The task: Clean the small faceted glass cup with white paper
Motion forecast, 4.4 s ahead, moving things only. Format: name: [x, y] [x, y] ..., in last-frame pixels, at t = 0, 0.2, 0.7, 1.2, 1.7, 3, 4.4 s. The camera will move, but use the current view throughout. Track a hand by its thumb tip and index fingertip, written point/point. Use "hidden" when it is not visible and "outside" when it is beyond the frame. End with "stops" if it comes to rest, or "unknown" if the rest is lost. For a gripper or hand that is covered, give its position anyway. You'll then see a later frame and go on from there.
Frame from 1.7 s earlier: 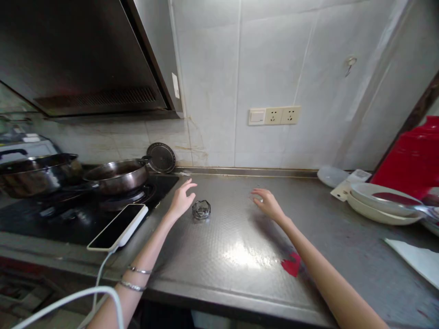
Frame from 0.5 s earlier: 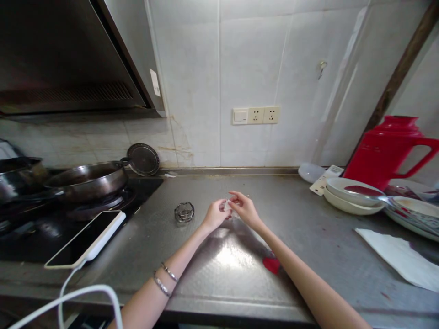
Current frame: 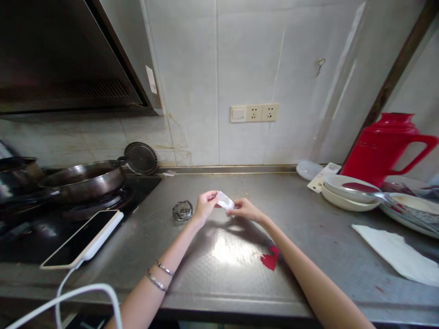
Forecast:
small faceted glass cup: [182, 212] [182, 212] [182, 212] [182, 212] [181, 211] [182, 210] [239, 208]
small folded white paper: [225, 201] [226, 198] [211, 210] [184, 220] [184, 220] [184, 219] [239, 218]
left hand: [221, 199]/[222, 195] [219, 197]/[220, 193] [207, 216]/[206, 217] [175, 223]/[173, 228] [184, 229]/[172, 201] [178, 223]/[181, 205] [234, 218]/[236, 203]
right hand: [226, 213]/[227, 212] [229, 204]/[233, 207] [209, 213]/[210, 213] [191, 219]/[195, 217] [191, 226]/[190, 200] [188, 222]/[184, 206] [245, 220]/[239, 203]

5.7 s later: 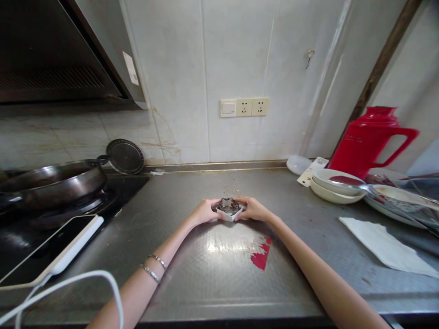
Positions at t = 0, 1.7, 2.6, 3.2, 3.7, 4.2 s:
small faceted glass cup: [228, 207] [228, 211] [229, 207] [223, 202] stops
small folded white paper: [230, 218] [228, 196] [225, 200] [223, 202] stops
left hand: [225, 220]/[228, 204] [222, 198]/[223, 199] [235, 220]/[229, 202] [228, 212]/[221, 192] stops
right hand: [234, 221]/[228, 203] [233, 199]/[232, 184] [234, 196]/[230, 197] [233, 208]/[224, 207] [233, 213]/[217, 208] [231, 215]/[221, 212]

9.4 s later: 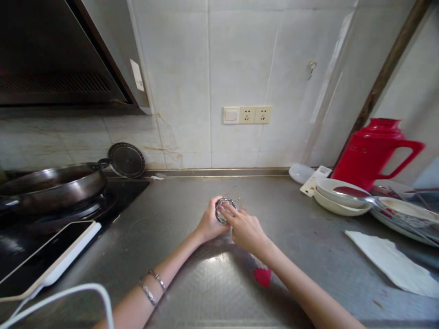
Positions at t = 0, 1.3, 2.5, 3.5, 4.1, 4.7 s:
left hand: [230, 224]/[222, 199] [231, 225]/[221, 198] [228, 222]/[220, 198] [215, 191]/[225, 199] [221, 196]/[224, 199] [216, 192]/[221, 192]
right hand: [237, 228]/[219, 210] [235, 228]/[218, 211] [234, 227]/[222, 219] [228, 223]/[218, 217] [238, 224]/[220, 208] [219, 221]/[214, 215]

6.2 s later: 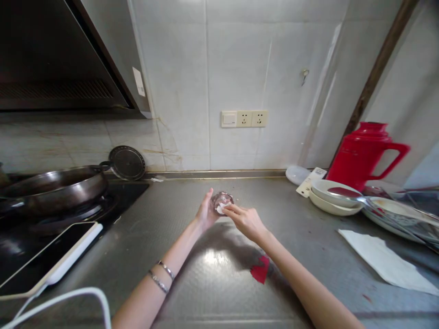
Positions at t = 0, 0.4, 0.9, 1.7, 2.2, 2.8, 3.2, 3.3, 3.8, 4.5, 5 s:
left hand: [213, 189]/[226, 195] [220, 195]/[224, 195] [217, 198]/[222, 194] [221, 195]/[225, 198] [221, 197]/[224, 195] [219, 194]/[227, 201] [217, 194]/[222, 197] [218, 193]/[224, 198] [218, 194]/[225, 202] [223, 197]/[223, 197] [217, 192]/[226, 200]
right hand: [231, 216]/[221, 212] [232, 217]/[220, 213] [218, 221]/[216, 218] [230, 219]/[220, 217] [219, 221]/[217, 219] [232, 219]/[223, 216] [217, 223]/[214, 214] [219, 220]/[217, 215] [232, 219]/[225, 218] [223, 221]/[221, 218] [231, 219]/[224, 217]

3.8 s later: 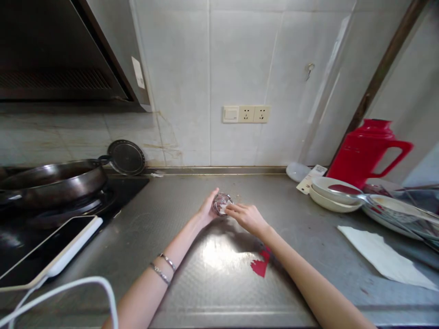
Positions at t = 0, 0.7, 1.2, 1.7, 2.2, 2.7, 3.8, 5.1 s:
left hand: [218, 189]/[225, 198] [224, 193]/[224, 193] [218, 187]/[227, 195] [216, 190]/[220, 190] [213, 186]/[223, 186] [219, 189]/[224, 190] [219, 189]/[224, 194] [217, 186]/[221, 190]
right hand: [233, 214]/[225, 213] [224, 216]/[221, 214] [232, 214]/[225, 212] [218, 220]/[212, 211] [228, 213]/[220, 210] [223, 215]/[218, 214] [227, 214]/[216, 209] [221, 215]/[216, 213]

